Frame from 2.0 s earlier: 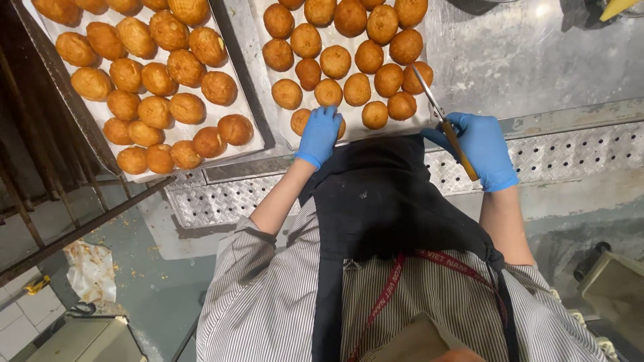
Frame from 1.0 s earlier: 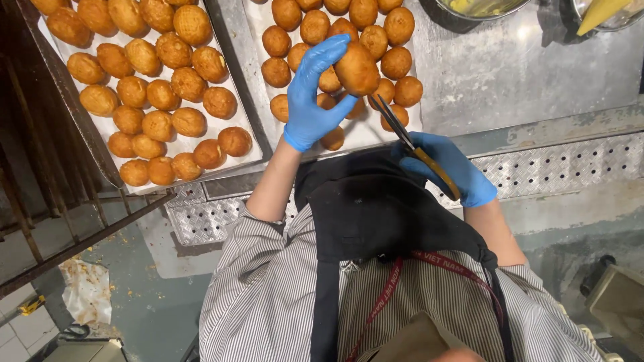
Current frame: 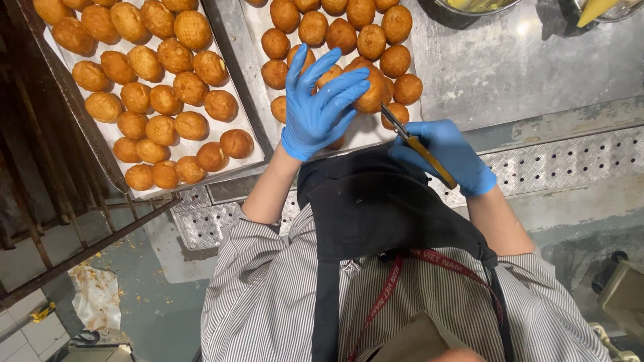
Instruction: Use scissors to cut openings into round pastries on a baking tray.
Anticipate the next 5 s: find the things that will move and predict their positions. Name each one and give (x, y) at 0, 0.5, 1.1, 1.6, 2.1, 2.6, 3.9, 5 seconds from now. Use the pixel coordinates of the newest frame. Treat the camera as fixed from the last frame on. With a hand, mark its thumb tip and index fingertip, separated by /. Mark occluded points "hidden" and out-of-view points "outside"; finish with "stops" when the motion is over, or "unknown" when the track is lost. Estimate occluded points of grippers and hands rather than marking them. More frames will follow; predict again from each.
yellow-handled scissors: (414, 144) (484, 132) (461, 147) (428, 143) (426, 137) (435, 138) (429, 147) (431, 136)
round golden pastry: (368, 88) (363, 129) stops
round golden pastry: (395, 116) (395, 116) (407, 88) (383, 52) (398, 74) (412, 83) (396, 123) (396, 123)
round golden pastry: (380, 90) (380, 90) (380, 90) (380, 90) hidden hidden (377, 60) (407, 80)
left hand: (365, 97)/(366, 81) (363, 131)/(365, 128) (407, 113)/(401, 74) (381, 76)/(371, 34) (391, 95)/(389, 61) (402, 87)/(413, 74) (380, 82)/(373, 43) (400, 89)/(415, 78)
right hand: (395, 156)/(398, 154) (461, 138)/(475, 144) (450, 154)/(439, 154) (416, 158)/(415, 157) (404, 142)/(409, 145) (422, 148)/(427, 161) (416, 162)/(413, 160) (414, 146)/(420, 156)

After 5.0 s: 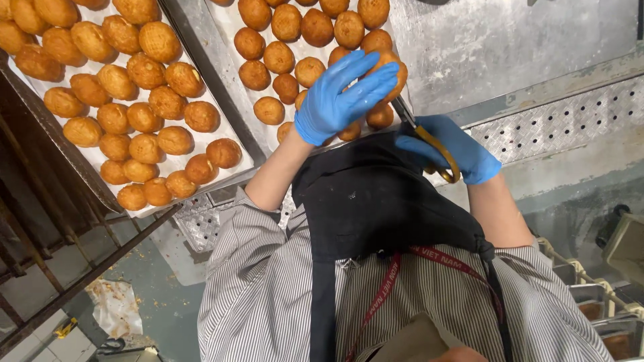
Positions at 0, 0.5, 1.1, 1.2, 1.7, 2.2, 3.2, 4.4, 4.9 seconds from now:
yellow-handled scissors: (417, 130) (480, 119) (429, 132) (428, 131) (428, 129) (438, 131) (443, 135) (433, 127) (437, 132)
round golden pastry: (385, 75) (376, 84) (365, 94) (365, 94) (365, 94) hidden hidden hidden hidden
round golden pastry: (394, 76) (394, 76) (380, 45) (379, 48) (399, 72) (420, 73) (395, 89) stops
round golden pastry: (376, 43) (376, 43) hidden hidden hidden hidden (393, 48) (403, 71) (403, 77)
left hand: (379, 85)/(392, 74) (383, 90)/(391, 63) (382, 70)/(370, 22) (376, 73)/(371, 26) (392, 93)/(397, 54) (410, 81)/(429, 69) (403, 74)/(395, 29) (400, 80)/(407, 60) (394, 89)/(412, 80)
right hand: (401, 142)/(408, 152) (457, 127)/(469, 127) (421, 145)/(415, 146) (420, 146)/(417, 145) (413, 137)/(412, 144) (422, 143)/(421, 151) (435, 144)/(425, 149) (420, 142)/(419, 142) (420, 146)/(430, 154)

